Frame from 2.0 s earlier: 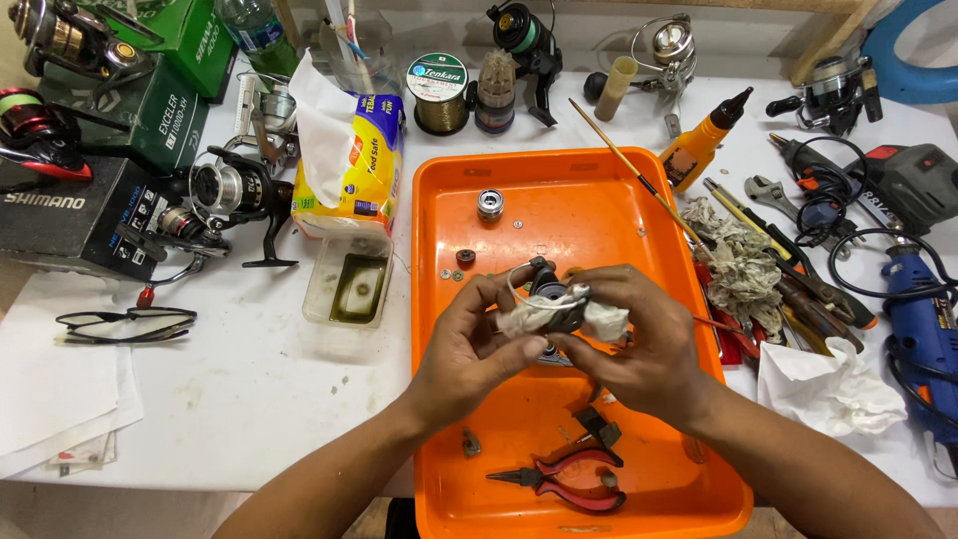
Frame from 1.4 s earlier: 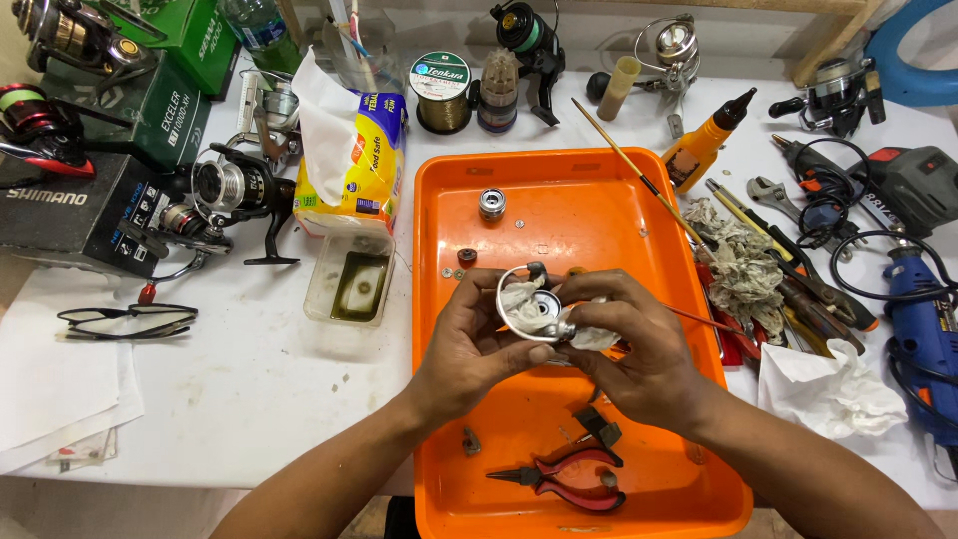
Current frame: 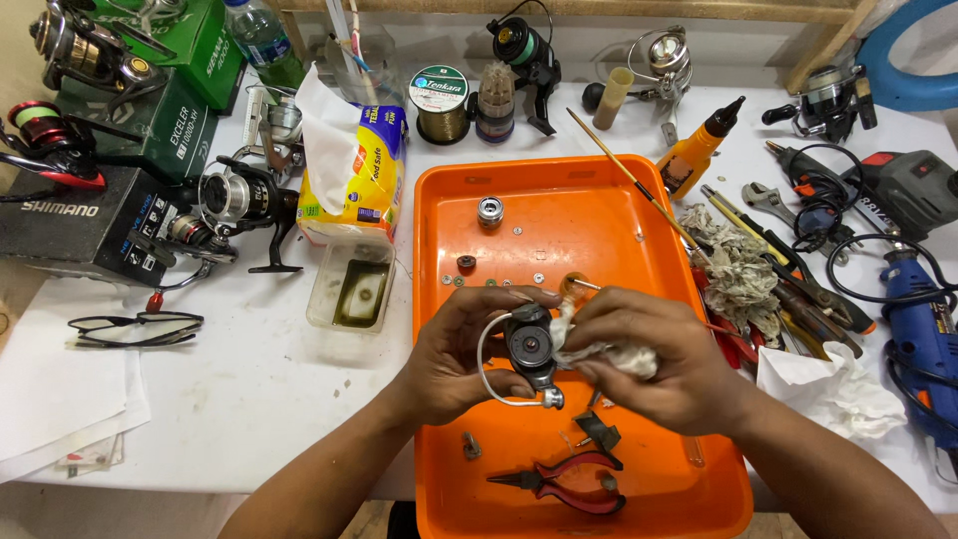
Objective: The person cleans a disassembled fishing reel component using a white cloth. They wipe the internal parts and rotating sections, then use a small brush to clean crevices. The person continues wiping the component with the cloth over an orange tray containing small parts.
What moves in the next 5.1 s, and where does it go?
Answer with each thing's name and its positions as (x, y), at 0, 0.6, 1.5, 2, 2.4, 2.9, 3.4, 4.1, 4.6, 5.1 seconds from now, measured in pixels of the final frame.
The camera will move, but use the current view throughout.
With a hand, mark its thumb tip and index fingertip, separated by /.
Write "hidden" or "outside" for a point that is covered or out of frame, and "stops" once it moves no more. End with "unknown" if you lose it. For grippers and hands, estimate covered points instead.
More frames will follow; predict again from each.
dark grey reel rotor with silver bail wire: (527, 347) (530, 337) (513, 333) (498, 296) (515, 310) (525, 316) (506, 310) (540, 313) (534, 308) (518, 307)
stained white wiping cloth: (602, 349) (593, 353) (588, 349) (548, 332) (560, 336) (589, 316) (549, 335) (537, 351) (535, 348) (561, 341)
left hand: (532, 385)/(521, 296) (541, 378)/(527, 293) (532, 361)/(503, 292) (521, 330)/(498, 252) (521, 329)/(502, 287) (550, 365)/(546, 309) (544, 345)/(544, 292) (562, 360)/(570, 289) (553, 379)/(565, 317) (531, 339)/(550, 341)
right hand: (583, 362)/(558, 344) (562, 361)/(552, 352) (567, 359)/(545, 343) (544, 369)/(534, 294) (550, 348)/(537, 297) (575, 316)/(569, 299) (558, 350)/(524, 320) (532, 356)/(511, 351) (544, 362)/(498, 342) (569, 358)/(539, 331)

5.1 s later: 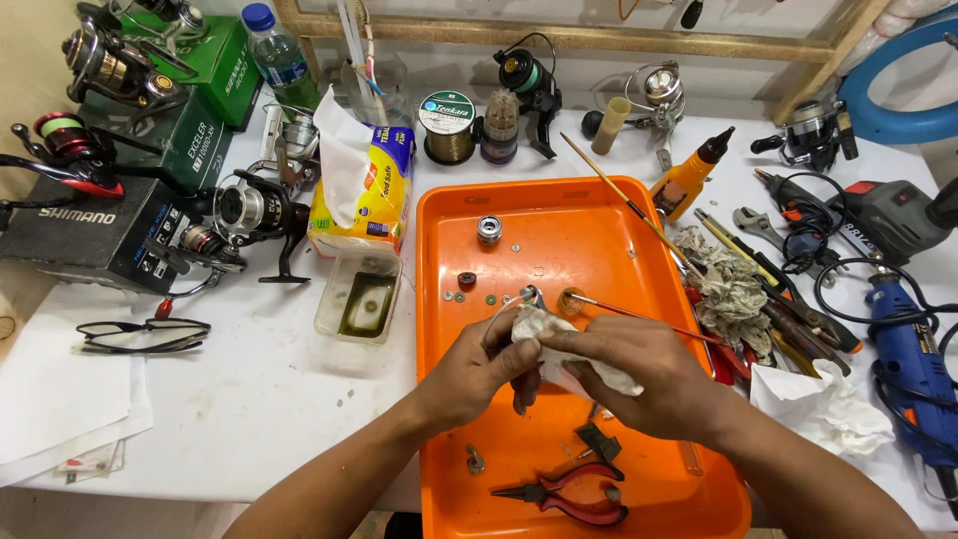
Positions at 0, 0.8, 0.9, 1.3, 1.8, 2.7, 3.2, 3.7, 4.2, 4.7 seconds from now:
dark grey reel rotor with silver bail wire: (524, 317) (535, 356) (537, 359) (548, 364) (529, 351) (535, 354) (536, 365) (531, 362) (547, 375) (544, 384)
stained white wiping cloth: (566, 350) (566, 353) (566, 360) (612, 331) (571, 352) (599, 351) (602, 362) (605, 351) (622, 321) (562, 363)
left hand: (537, 348)/(554, 352) (527, 343)/(558, 351) (534, 349)/(565, 358) (540, 376)/(570, 362) (546, 385)/(543, 351) (553, 391)/(530, 335) (560, 384)/(539, 343) (551, 377)/(541, 337) (562, 392)/(542, 359) (554, 395)/(548, 330)
right hand: (573, 367)/(545, 340) (568, 360)/(546, 343) (567, 368)/(545, 358) (610, 325)/(597, 318) (569, 368)/(553, 333) (565, 374)/(563, 332) (571, 406)/(553, 339) (580, 369)/(575, 334) (634, 338)/(627, 289) (574, 389)/(559, 373)

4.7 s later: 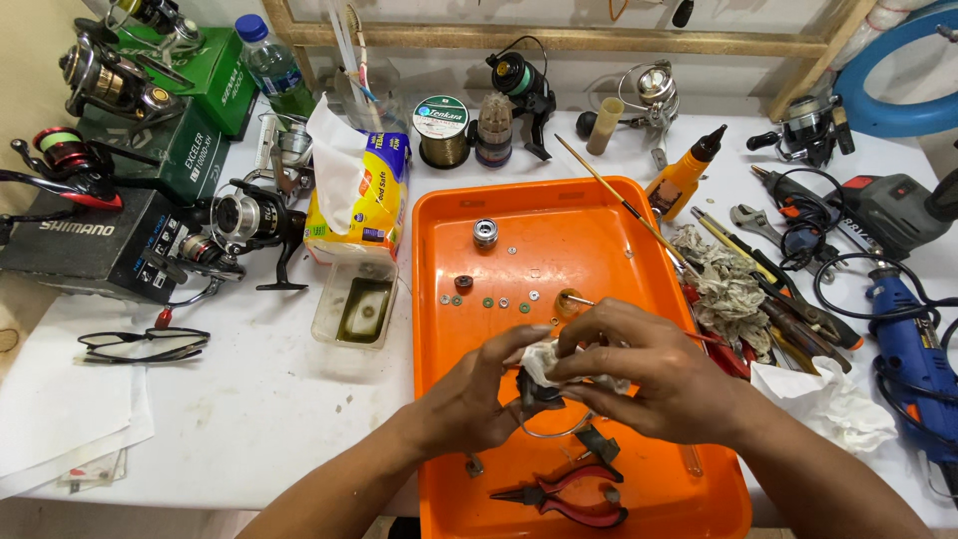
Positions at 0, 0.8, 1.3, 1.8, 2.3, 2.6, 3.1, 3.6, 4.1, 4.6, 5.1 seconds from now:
dark grey reel rotor with silver bail wire: (537, 386) (548, 387) (547, 369) (548, 390) (547, 352) (553, 352) (536, 343) (535, 343) (536, 348) (535, 345) (536, 355)
stained white wiping cloth: (554, 365) (580, 362) (613, 352) (600, 397) (596, 382) (584, 388) (572, 380) (568, 389) (566, 398) (567, 374) (561, 377)
left hand: (549, 397)/(540, 332) (554, 404)/(536, 330) (534, 377)/(559, 328) (541, 402)/(542, 368) (498, 313)/(523, 303) (491, 352)/(529, 290) (540, 387)/(533, 298) (549, 392)/(538, 307) (549, 394)/(541, 313) (551, 393)/(540, 313) (553, 400)/(543, 323)
right hand: (566, 390)/(551, 375) (579, 373)/(566, 362) (605, 325)/(600, 319) (572, 372)/(564, 358) (579, 352)/(580, 351) (583, 363)/(578, 350) (565, 353)/(562, 342) (582, 363)/(577, 358) (577, 394)/(583, 379) (574, 393)/(563, 374) (576, 402)/(564, 382)

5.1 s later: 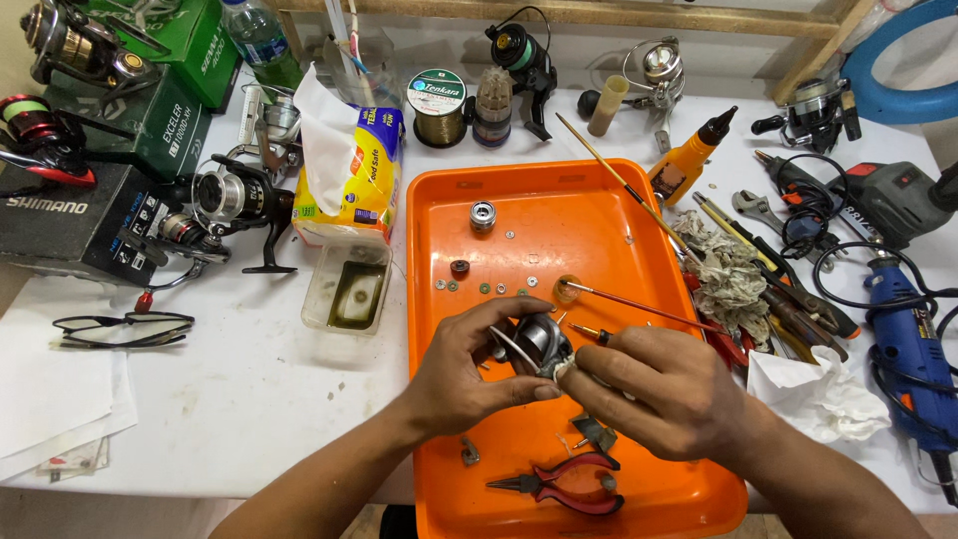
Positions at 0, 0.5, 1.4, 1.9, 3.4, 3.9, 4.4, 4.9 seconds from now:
dark grey reel rotor with silver bail wire: (539, 344) (544, 370) (498, 303) (516, 321) (520, 350) (521, 356) (521, 374) (521, 413)
stained white wiping cloth: (570, 371) (613, 420) (515, 400) (462, 434) stops
small tool with black-orange handle and gold collar: (599, 335) (599, 335) (599, 335) (599, 335) (615, 375) (609, 377) (611, 382) (620, 414)
left hand: (557, 392)/(546, 311) (544, 415)/(567, 335) (505, 335)/(489, 272) (509, 344)/(504, 266) (498, 321)/(527, 316) (507, 321)/(529, 323) (524, 321)/(545, 357) (560, 366)/(547, 401)
right hand: (582, 395)/(569, 374) (621, 391)/(618, 382) (549, 380)/(515, 341) (649, 316)/(652, 309) (592, 384)/(584, 358) (587, 384)/(578, 361) (594, 392)/(580, 375) (598, 423)/(575, 410)

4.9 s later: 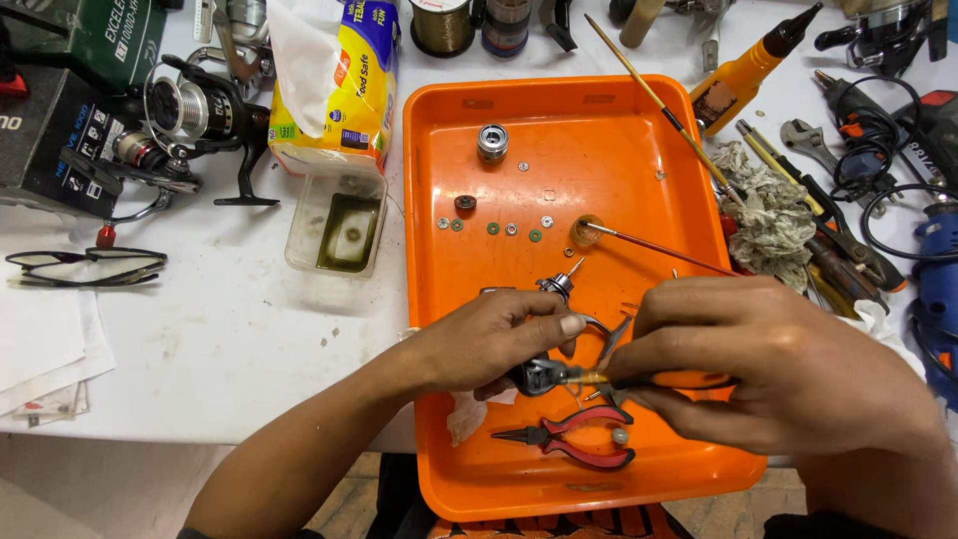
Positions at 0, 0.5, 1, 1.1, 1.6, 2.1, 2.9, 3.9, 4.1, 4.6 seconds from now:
dark grey reel rotor with silver bail wire: (536, 370) (531, 323) (538, 324) (539, 323) (542, 323) (518, 290) (457, 231) (477, 240) (477, 241) (479, 254)
stained white wiping cloth: (470, 410) (470, 410) (470, 410) (470, 410) (470, 410) (470, 410) (468, 371) (537, 285) stops
small tool with black-orange handle and gold collar: (659, 380) (668, 337) (651, 338) (652, 338) (647, 337) (632, 351) (515, 383) (622, 242) (643, 236) (656, 232)
left hand: (584, 320)/(564, 356) (512, 254)/(557, 310) (524, 267)/(557, 303) (525, 267)/(558, 300) (537, 267)/(559, 302) (496, 242)/(534, 255) (398, 212)/(473, 172) (529, 268)/(477, 209) (524, 263)/(473, 209) (522, 266)/(472, 216)
right hand: (633, 391)/(606, 375) (653, 337)/(635, 306) (623, 345)/(611, 317) (624, 338)/(610, 311) (621, 341)/(607, 310) (639, 362)/(607, 297) (519, 375)/(487, 358) (597, 231)/(580, 233) (602, 237)/(602, 222) (619, 227)/(611, 226)

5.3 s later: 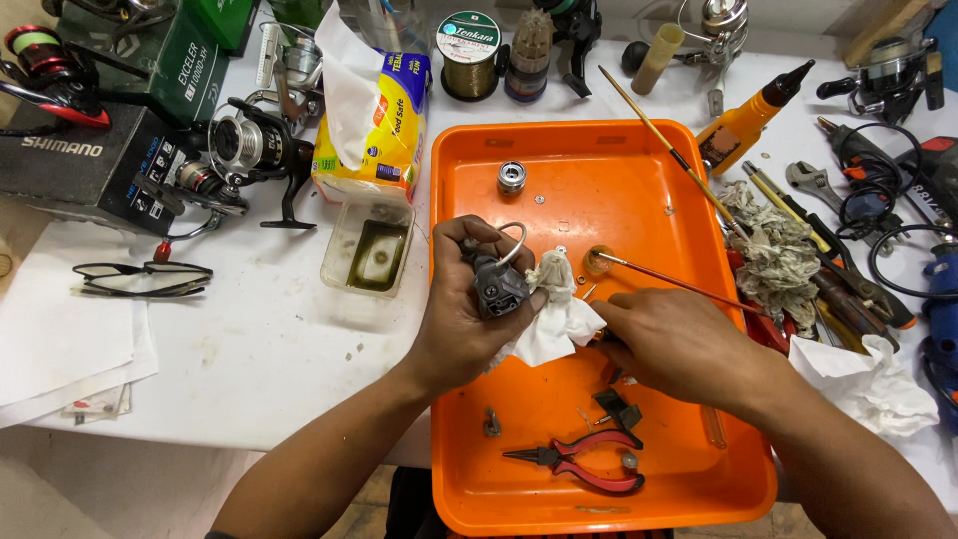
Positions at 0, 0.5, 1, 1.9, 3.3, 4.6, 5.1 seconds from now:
dark grey reel rotor with silver bail wire: (500, 284) (513, 297) (500, 277) (514, 279) (510, 313) (488, 295) (522, 324)
stained white wiping cloth: (554, 313) (561, 325) (552, 307) (579, 312) (579, 329) (576, 344) (584, 342)
small tool with black-orange handle and gold collar: (611, 338) (630, 320) (619, 315) (638, 325) (633, 320) hidden (617, 327)
left hand: (545, 298)/(495, 240) (556, 309)/(509, 261) (540, 290)/(495, 247) (553, 318)/(507, 254) (555, 311)/(508, 279) (539, 301)/(500, 260) (576, 329)/(516, 293)
right hand: (610, 343)/(608, 331) (579, 349)/(591, 306) (603, 330)/(617, 317) (599, 323)/(609, 320) (594, 312)/(576, 298) (602, 319)/(573, 311) (570, 350)/(566, 292)

